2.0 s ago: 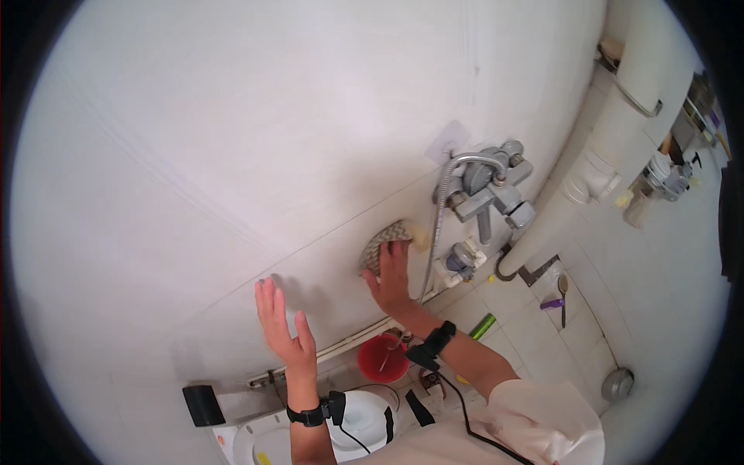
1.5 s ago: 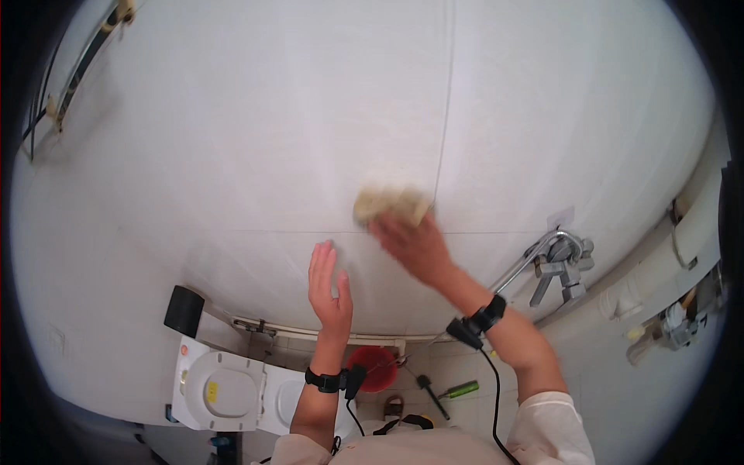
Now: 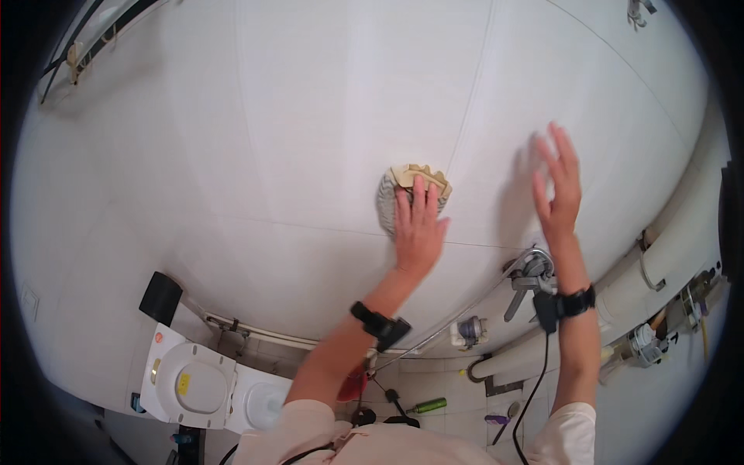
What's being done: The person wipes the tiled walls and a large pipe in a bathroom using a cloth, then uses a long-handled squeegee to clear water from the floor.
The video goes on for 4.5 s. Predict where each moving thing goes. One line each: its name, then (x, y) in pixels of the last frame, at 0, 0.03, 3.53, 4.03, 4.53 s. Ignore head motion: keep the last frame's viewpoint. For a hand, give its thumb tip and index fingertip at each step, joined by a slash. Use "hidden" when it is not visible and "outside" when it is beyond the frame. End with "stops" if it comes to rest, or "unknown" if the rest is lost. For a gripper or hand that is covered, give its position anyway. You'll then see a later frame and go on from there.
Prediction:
gray zigzag and beige cloth: (412, 195) (410, 192) (258, 100) (283, 158) (431, 152)
left hand: (441, 218)/(428, 185) (437, 215)/(430, 183) (294, 113)/(299, 80) (309, 169)/(304, 139) (452, 151)/(469, 132)
right hand: (535, 173)/(536, 144) (550, 160)/(553, 129) unknown

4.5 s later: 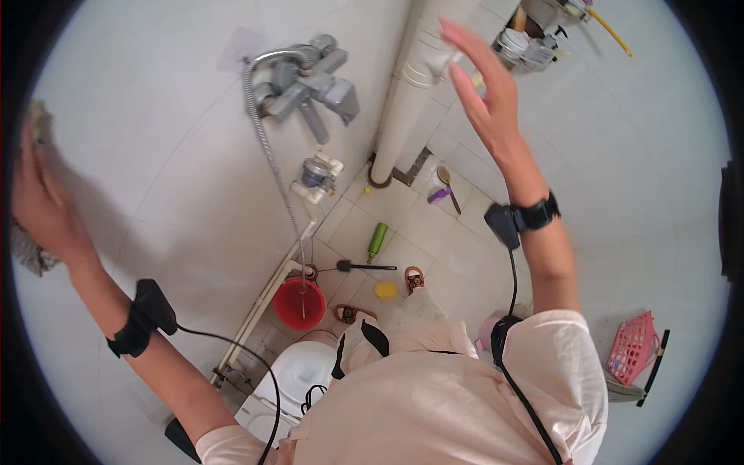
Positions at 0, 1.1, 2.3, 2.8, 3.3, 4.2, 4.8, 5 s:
gray zigzag and beige cloth: (34, 192) (346, 271) (441, 305) (463, 252) (461, 269) (406, 329) (404, 75) outside
right hand: (456, 62)/(448, 33) (454, 238)/(449, 241) (475, 261)/(473, 263) (472, 231)/(463, 227) (464, 255)/(461, 256) (406, 318)/(402, 323) (435, 66)/(408, 56) outside

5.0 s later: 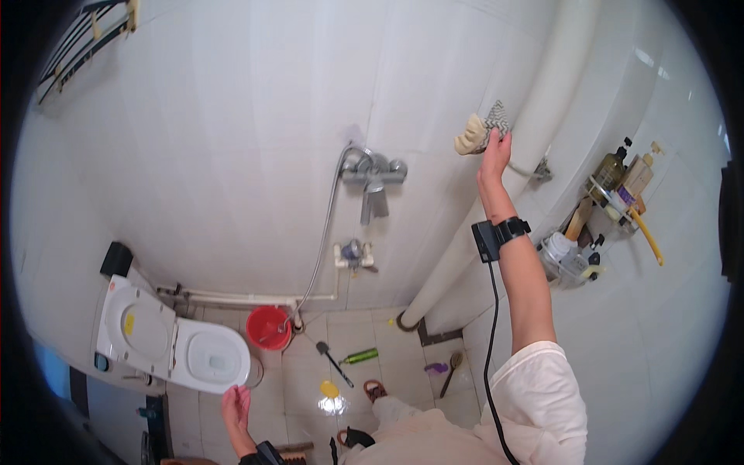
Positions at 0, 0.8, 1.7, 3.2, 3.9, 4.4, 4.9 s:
gray zigzag and beige cloth: (484, 129) (441, 97) (423, 201) (349, 252) (344, 258) (336, 280) (336, 280)
left hand: (230, 389)/(235, 386) (276, 322)/(281, 321) (299, 337)/(302, 339) (291, 394)/(294, 393) (274, 454)/(278, 452) outside outside
right hand: (492, 128)/(491, 124) (417, 112)/(423, 91) (403, 225)/(409, 209) (360, 267)/(349, 259) (344, 269)/(336, 262) (278, 361)/(276, 362) (215, 378)/(218, 380)

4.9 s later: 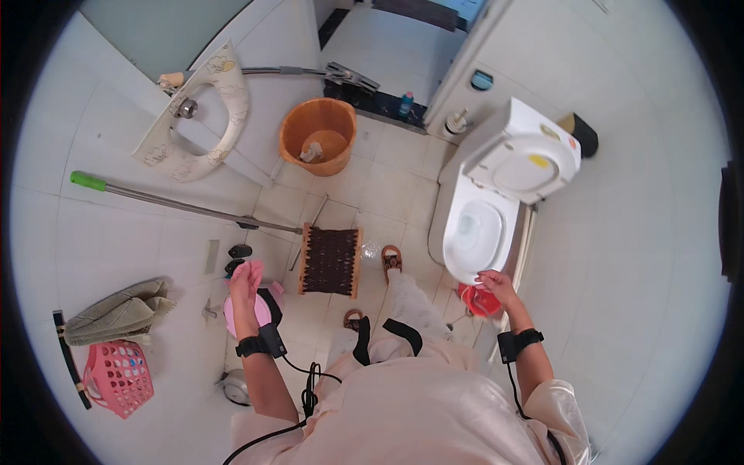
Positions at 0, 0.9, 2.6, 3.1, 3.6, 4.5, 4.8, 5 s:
long-handled gray squeegee: (270, 71) (270, 71) outside (276, 72) (233, 374) (345, 434) (350, 432) (341, 432)
left hand: (245, 262)/(251, 262) (251, 168)/(255, 166) (290, 236)/(287, 236) (397, 325)/(390, 324) (418, 349)/(411, 346) (370, 430)/(367, 424) (379, 436)/(376, 432) (369, 435)/(367, 430)
right hand: (483, 277)/(477, 275) (303, 78)/(300, 75) outside unknown

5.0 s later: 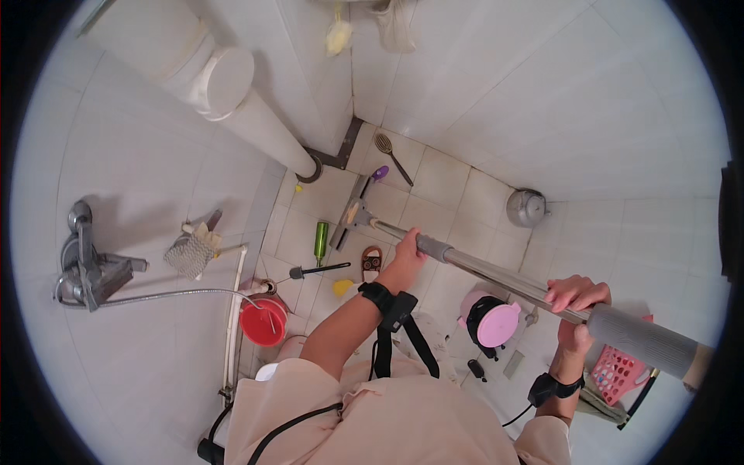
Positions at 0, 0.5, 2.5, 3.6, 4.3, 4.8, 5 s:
long-handled gray squeegee: (453, 256) (473, 242) (519, 248) (528, 170) (520, 143) (498, 133) (484, 146)
small purple scrub brush: (379, 173) (379, 173) (379, 173) (379, 173) (379, 173) (379, 173) (347, 190)
brown long-handled brush: (392, 157) (392, 157) (392, 157) (392, 157) (392, 157) (368, 168) (354, 183)
left hand: (415, 228)/(417, 232) (440, 230)/(439, 233) (467, 223)/(465, 228) (477, 172)/(472, 174) (469, 155)/(469, 160) (442, 148)/(444, 153) (426, 164)/(428, 168)
right hand: (582, 326)/(576, 305) (581, 283)/(580, 265) (609, 294)/(611, 286) (628, 154)/(621, 155) (625, 126)/(618, 123) (597, 107)/(592, 98) (584, 116)/(581, 106)

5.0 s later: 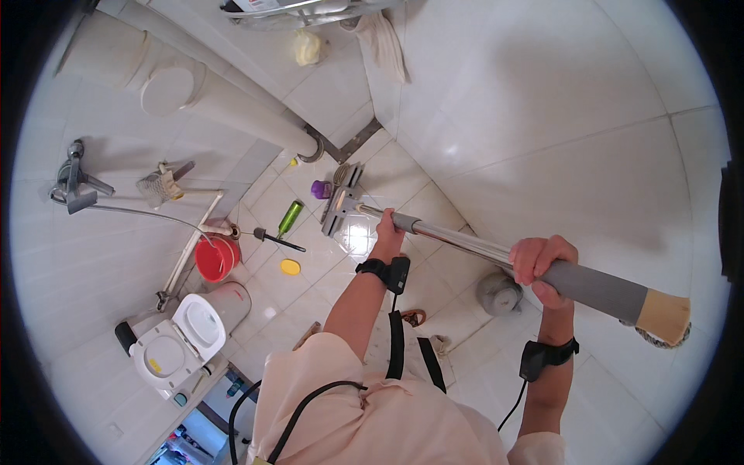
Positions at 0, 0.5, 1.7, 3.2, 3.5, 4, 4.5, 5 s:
long-handled gray squeegee: (427, 229) (436, 233) (471, 271) (487, 383) (476, 390) (472, 400) (415, 413) (437, 393)
small purple scrub brush: (322, 189) (302, 196) (302, 196) (302, 196) (302, 196) (302, 196) (302, 196) hidden
brown long-handled brush: (337, 185) (321, 200) stops
left hand: (390, 207)/(391, 212) (399, 205)/(401, 211) (443, 256)/(446, 235) (469, 338)/(467, 333) (455, 348)/(457, 339) (467, 351)/(464, 346) (419, 370)/(414, 366) (437, 341)/(439, 335)
right hand: (530, 288)/(542, 270) (549, 324)/(557, 305) (580, 413)/(581, 400) outside outside outside outside outside

